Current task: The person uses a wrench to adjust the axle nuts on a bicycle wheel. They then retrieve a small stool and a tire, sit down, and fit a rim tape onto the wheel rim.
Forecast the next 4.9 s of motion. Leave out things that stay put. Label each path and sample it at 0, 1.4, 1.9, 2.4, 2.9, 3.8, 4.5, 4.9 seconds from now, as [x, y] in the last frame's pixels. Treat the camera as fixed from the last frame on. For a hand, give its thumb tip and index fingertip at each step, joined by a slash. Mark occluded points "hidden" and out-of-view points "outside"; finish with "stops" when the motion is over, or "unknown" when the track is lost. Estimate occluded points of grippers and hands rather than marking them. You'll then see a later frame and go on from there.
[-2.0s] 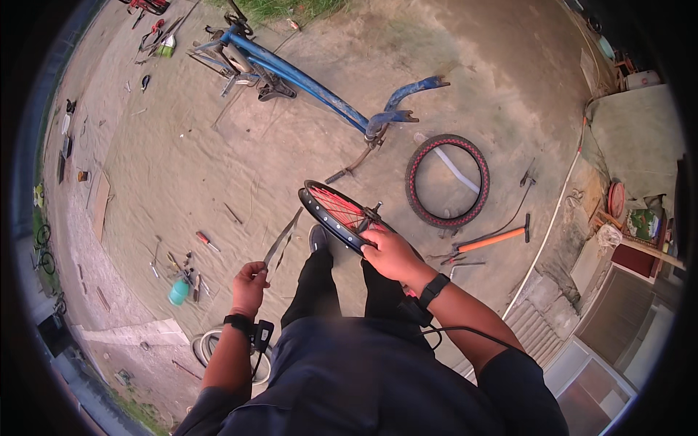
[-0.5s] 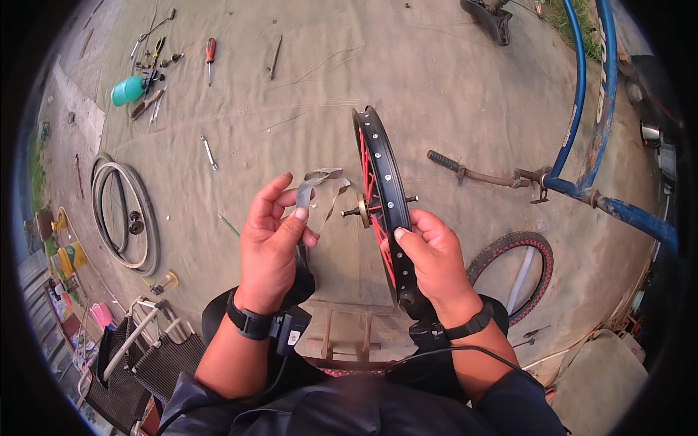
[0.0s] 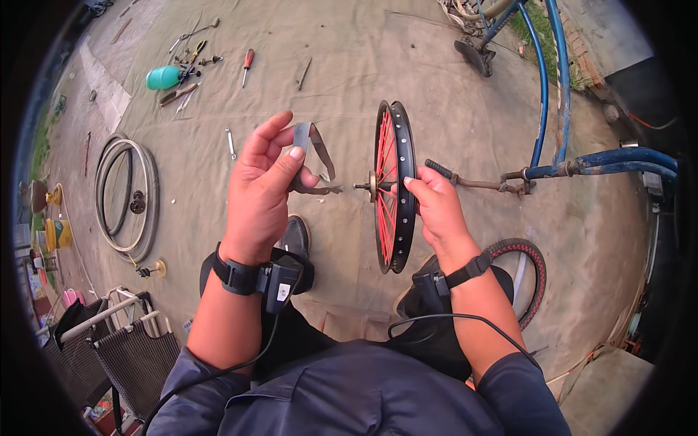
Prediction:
bicycle wheel with red spokes: [393, 186] [394, 201] [394, 192] [387, 213] [376, 240] [410, 224] [401, 220] [392, 214]
gray rubber rim tape: [314, 155] [356, 191] [358, 191] [354, 189] [362, 188] [392, 199] [366, 225] [375, 225]
left hand: [298, 150]/[290, 115] [358, 183]/[351, 137] [359, 183]/[354, 136] [350, 180]/[354, 133] [363, 184]/[358, 141] [383, 218]/[382, 204] [368, 218]/[373, 220] [378, 221]/[385, 216]
right hand: [408, 177]/[398, 174] [406, 184]/[408, 166] [416, 181]/[420, 175] [399, 197]/[394, 184] [374, 229]/[370, 197] [414, 193]/[424, 182] [419, 187]/[411, 184] [408, 201]/[399, 192]

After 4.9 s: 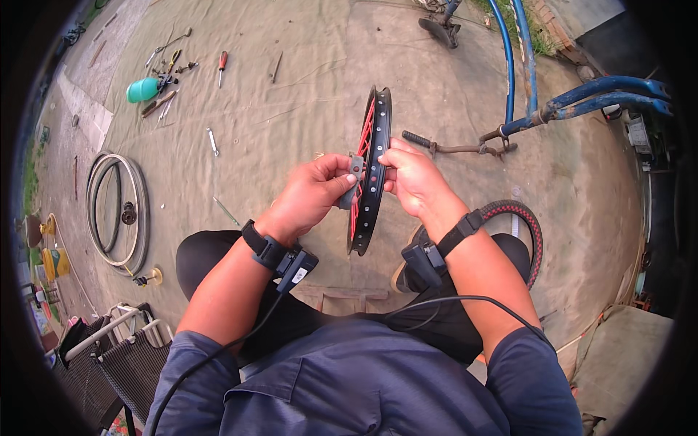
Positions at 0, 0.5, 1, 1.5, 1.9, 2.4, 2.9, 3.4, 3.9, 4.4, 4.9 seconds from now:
bicycle wheel with red spokes: [369, 171] [364, 171] [358, 169] [359, 171] [355, 172] [353, 173] [354, 173] [356, 170] [360, 169] [372, 161] [387, 160]
gray rubber rim tape: [352, 181] [353, 184] [349, 180] [353, 186] [352, 183] [350, 184] [350, 184] [354, 174] [358, 172] [375, 154] [396, 148]
left hand: [354, 176]/[361, 171] [355, 185]/[353, 184] [355, 185]/[341, 176] [349, 174]/[345, 171] [350, 164]/[343, 161] [352, 165]/[345, 163] [353, 167]/[346, 165] [354, 186]/[345, 181] [361, 204]/[351, 205] [361, 223]/[354, 218] [358, 240]/[358, 233]
right hand: [383, 157]/[372, 149] [371, 155]/[361, 150] [360, 167]/[354, 153] [358, 181]/[351, 155] [353, 185]/[345, 155] [356, 194]/[346, 157] [355, 192]/[349, 155] [360, 188]/[348, 157] [366, 180]/[356, 149] [380, 154]/[371, 129] [406, 134]/[400, 111]

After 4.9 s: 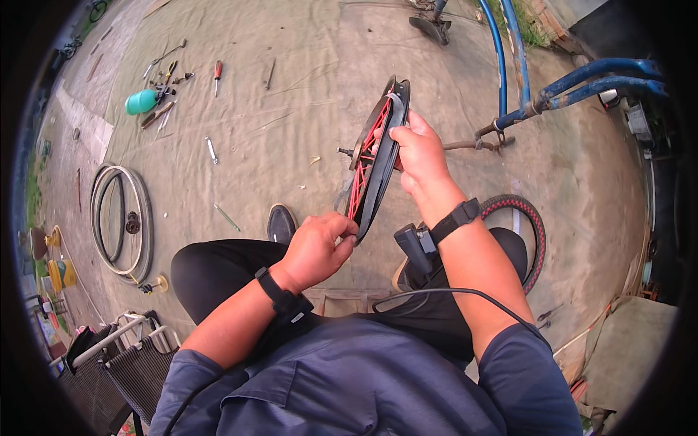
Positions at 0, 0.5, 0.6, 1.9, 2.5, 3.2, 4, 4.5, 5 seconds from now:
bicycle wheel with red spokes: [376, 159] [388, 149] [394, 147] [373, 183] [392, 179] [410, 183] [403, 69] [392, 67] [406, 97]
gray rubber rim tape: [384, 147] [378, 115] [382, 108] [382, 118] [345, 114] [349, 109] [327, 136] [321, 143] [319, 169]
left hand: [351, 240]/[351, 234] [332, 227]/[333, 231] [328, 219]/[331, 226] [330, 191]/[326, 188] [290, 159]/[291, 157] [289, 153]/[290, 153] [339, 216]/[338, 213] [347, 211]/[354, 209] [342, 195]/[356, 201]
right hand: [393, 133]/[387, 110] [433, 103]/[422, 87] [445, 100]/[434, 84] [483, 128]/[448, 90] [552, 108]/[495, 61] [586, 103]/[524, 44] outside outside outside

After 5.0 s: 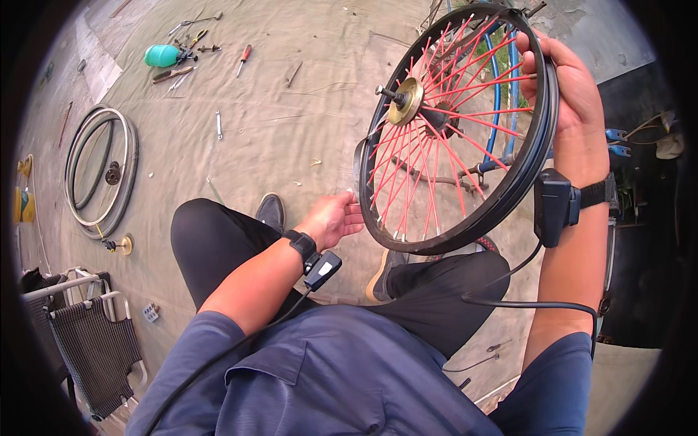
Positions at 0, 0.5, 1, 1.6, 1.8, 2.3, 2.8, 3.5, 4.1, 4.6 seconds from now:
bicycle wheel with red spokes: [449, 122] [454, 145] [452, 176] [441, 197] [440, 189] [428, 170] [416, 166] [403, 171] stops
gray rubber rim tape: [359, 158] [434, 89] [442, 120] [441, 126] [442, 123] [435, 125] [426, 129] [405, 129] [401, 120] [404, 120]
left hand: [349, 194]/[359, 202] [356, 191]/[358, 191] [348, 182]/[353, 186] [338, 159]/[340, 162] [335, 152]/[340, 155] [315, 127]/[322, 126] [294, 108]/[300, 105] [266, 85]/[274, 80] [269, 96]/[278, 95] [280, 110]/[283, 96]
right hand: [535, 35]/[518, 29] [570, 69]/[543, 44] [595, 124]/[562, 75] [597, 162]/[558, 98] [590, 161]/[558, 99] [578, 202]/[551, 105] [567, 201]/[544, 114] [546, 213]/[516, 126] [540, 181]/[507, 115] [541, 180]/[508, 114]

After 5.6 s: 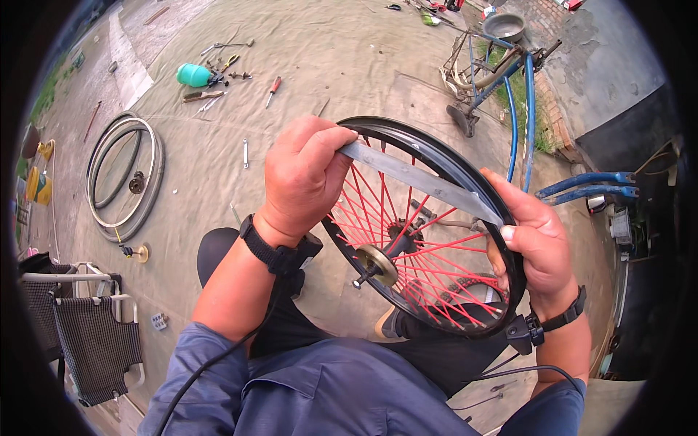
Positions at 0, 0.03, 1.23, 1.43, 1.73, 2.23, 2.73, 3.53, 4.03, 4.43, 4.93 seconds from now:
bicycle wheel with red spokes: [412, 231] [413, 231] [416, 235] [427, 230] [419, 232] [404, 220] [389, 230] [390, 226] [391, 227] [384, 228] [381, 228]
gray rubber rim tape: [420, 180] [419, 180] [454, 149] [470, 145] [438, 208] [420, 204] [398, 217] [399, 211] [399, 212] [392, 205] [389, 205]
left hand: [345, 146]/[349, 135] [345, 145]/[348, 133] [298, 172]/[298, 168] [302, 171]/[299, 166] [345, 183]/[342, 179] [405, 249]/[400, 249] [385, 255]/[382, 254] [382, 242]/[388, 231] [381, 246]/[385, 238] [380, 238]/[385, 225] [379, 233]/[378, 226]
right hand: [507, 235]/[482, 177] [505, 237]/[479, 178] [529, 242]/[509, 179] [514, 222]/[494, 169] [453, 199]/[440, 168] [425, 203]/[420, 180] [395, 230]/[401, 201] [405, 217]/[392, 209] [403, 213]/[392, 209] [395, 212]/[388, 216] [391, 214]/[383, 217]

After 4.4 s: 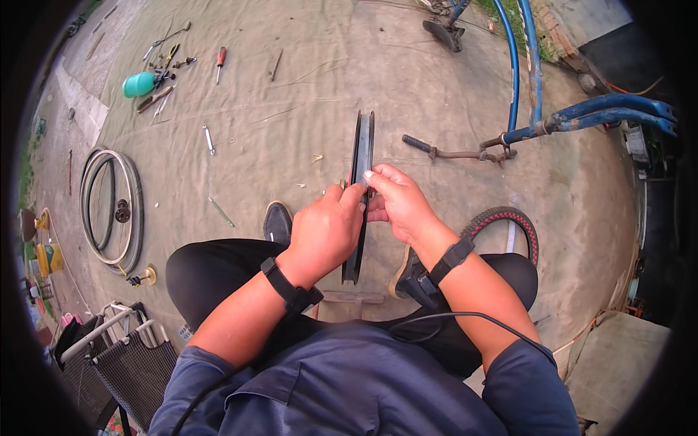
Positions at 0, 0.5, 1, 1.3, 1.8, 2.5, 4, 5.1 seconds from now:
right hand: [369, 171]/[362, 177] [364, 177]/[356, 181] [367, 171]/[360, 177] [365, 173]/[358, 179] [365, 176]/[357, 182] [367, 173]/[360, 179] [369, 185]/[366, 174] [372, 194]/[364, 176]

